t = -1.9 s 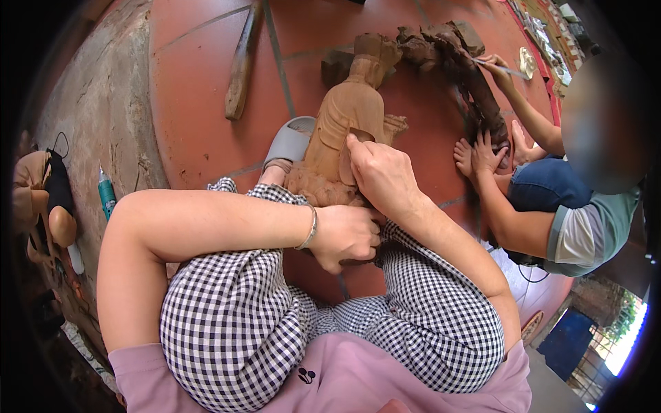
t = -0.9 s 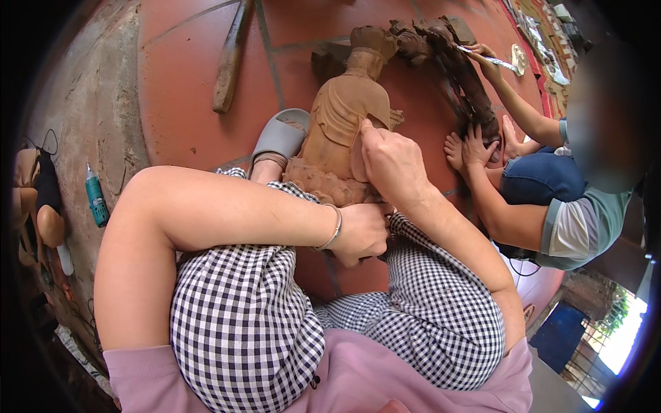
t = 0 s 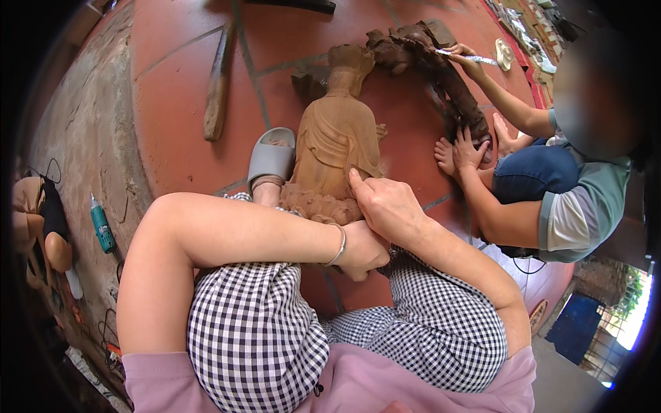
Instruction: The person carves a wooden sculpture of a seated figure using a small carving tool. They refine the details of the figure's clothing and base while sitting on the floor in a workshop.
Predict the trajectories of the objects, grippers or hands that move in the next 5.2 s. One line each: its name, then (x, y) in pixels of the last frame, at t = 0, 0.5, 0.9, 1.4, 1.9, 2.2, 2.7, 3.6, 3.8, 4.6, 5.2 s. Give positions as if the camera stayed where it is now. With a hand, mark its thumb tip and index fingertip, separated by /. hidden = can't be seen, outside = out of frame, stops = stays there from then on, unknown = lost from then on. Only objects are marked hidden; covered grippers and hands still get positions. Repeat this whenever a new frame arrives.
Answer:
small brown piece of sandpaper: (362, 173) (394, 162) (357, 189) (358, 171) (360, 184) (357, 168) (362, 185) (354, 187) (361, 169) (359, 159) (356, 158)
left hand: (358, 270)/(362, 258) (359, 270)/(364, 254) (349, 277)/(360, 271) stops
right hand: (366, 194)/(356, 166) (399, 186)/(393, 173) (368, 212)/(361, 195) (374, 202)/(353, 178) (378, 208)/(357, 186) (374, 202)/(351, 178) (384, 201)/(354, 185) (375, 213)/(355, 191) (373, 197)/(352, 179) (378, 180)/(356, 173) (377, 172)/(355, 164)

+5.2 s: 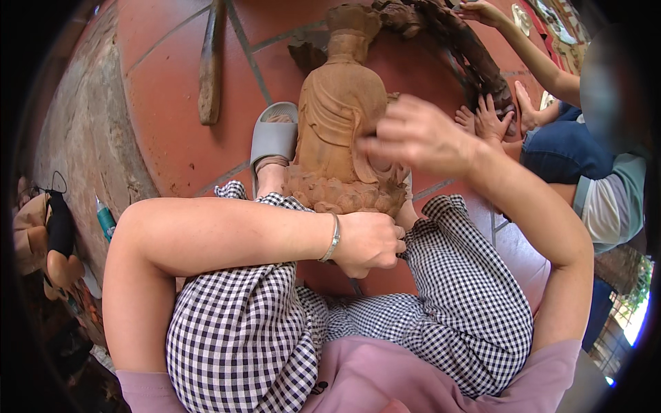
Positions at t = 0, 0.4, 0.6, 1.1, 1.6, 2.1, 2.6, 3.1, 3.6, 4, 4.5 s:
small brown piece of sandpaper: (367, 134) (370, 142) (361, 142) (367, 178) (361, 174) (364, 175) (374, 138) (377, 172) (374, 176) hidden hidden
right hand: (392, 149)/(367, 140) (379, 144)/(376, 135) (380, 168)/(364, 155) (386, 198)/(372, 183) (375, 194)/(368, 185) (376, 189)/(366, 181) (389, 146)/(381, 136) (381, 177)/(382, 162) (373, 181)/(371, 175) (352, 179)/(351, 174) (351, 178)/(353, 175)

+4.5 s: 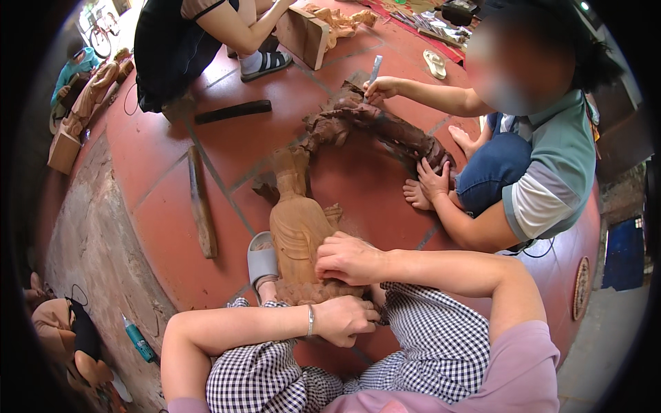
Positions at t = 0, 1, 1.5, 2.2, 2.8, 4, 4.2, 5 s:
right hand: (322, 277)/(323, 275) (325, 274)/(326, 272) (320, 270)/(319, 266) (326, 271)/(325, 267) (322, 267)/(321, 262) (320, 264)/(319, 260) (319, 264)/(319, 260) (320, 256)/(318, 249)

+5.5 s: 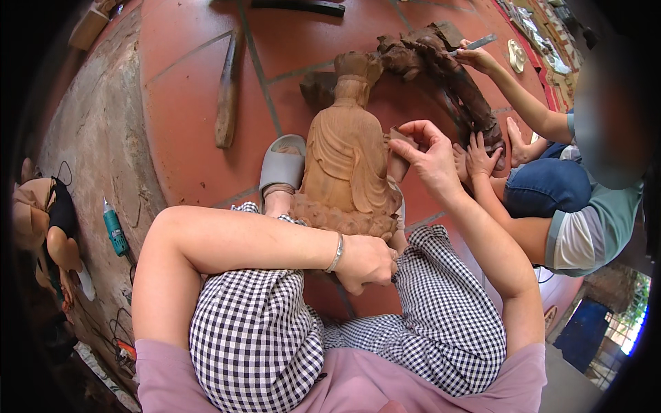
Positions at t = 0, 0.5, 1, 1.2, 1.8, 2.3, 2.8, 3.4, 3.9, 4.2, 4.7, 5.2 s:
small brown piece of sandpaper: (399, 138) (381, 176) (362, 191) (373, 204) (367, 201) (364, 183) (354, 152) (365, 136) (370, 152) (403, 168) (391, 161) (384, 147)
left hand: (359, 285)/(372, 278) (357, 283)/(370, 277) (356, 282)/(369, 276) (357, 282)/(369, 277) (358, 282)/(369, 277) (357, 283)/(368, 277) (358, 283)/(370, 277) (359, 283)/(371, 277) (358, 282)/(370, 277) (360, 281)/(373, 275) (365, 281)/(380, 273) (370, 280)/(383, 270)
right hand: (389, 143)/(398, 132) (376, 187)/(378, 174) (378, 226)/(361, 198) (390, 231)/(368, 204) (387, 221)/(364, 203) (383, 213)/(361, 193) (372, 188)/(354, 160) (373, 169)/(361, 137) (376, 178)/(362, 152) (405, 171)/(400, 163) (383, 163)/(388, 157) (376, 144)/(383, 143)

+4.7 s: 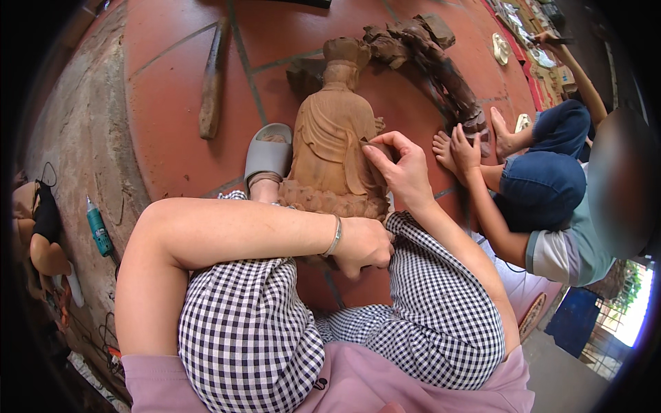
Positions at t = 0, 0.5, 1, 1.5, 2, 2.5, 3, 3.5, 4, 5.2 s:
small brown piece of sandpaper: (376, 149) (369, 135) (363, 121) (371, 137) hidden hidden hidden hidden hidden (386, 135)
right hand: (368, 150)/(373, 145) (361, 132)/(368, 131) (361, 124)/(370, 124) (362, 131)/(370, 130) (354, 121)/(362, 121) (334, 117)/(341, 111) (336, 126)/(344, 120) (338, 119)/(345, 113) (337, 125)/(344, 119) (375, 136)/(379, 139)

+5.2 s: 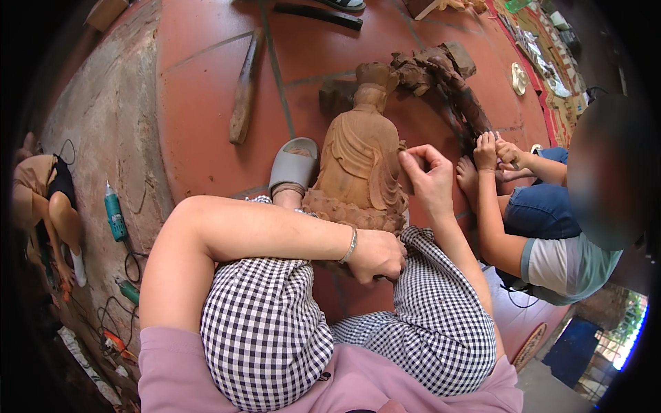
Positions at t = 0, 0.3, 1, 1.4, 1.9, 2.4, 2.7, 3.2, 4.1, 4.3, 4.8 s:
small brown piece of sandpaper: (409, 156) (389, 140) (371, 137) (375, 140) (377, 143) hidden hidden hidden (404, 167) (396, 169) (427, 216)
right hand: (400, 156)/(403, 160) (381, 142)/(387, 141) (370, 140)/(375, 138) (373, 142)/(378, 140) (372, 143)/(378, 141) (362, 142)/(367, 141) (366, 139)/(369, 138) (363, 139)/(364, 137) (396, 167)/(404, 160) (387, 172)/(396, 167) (423, 220)/(426, 218)

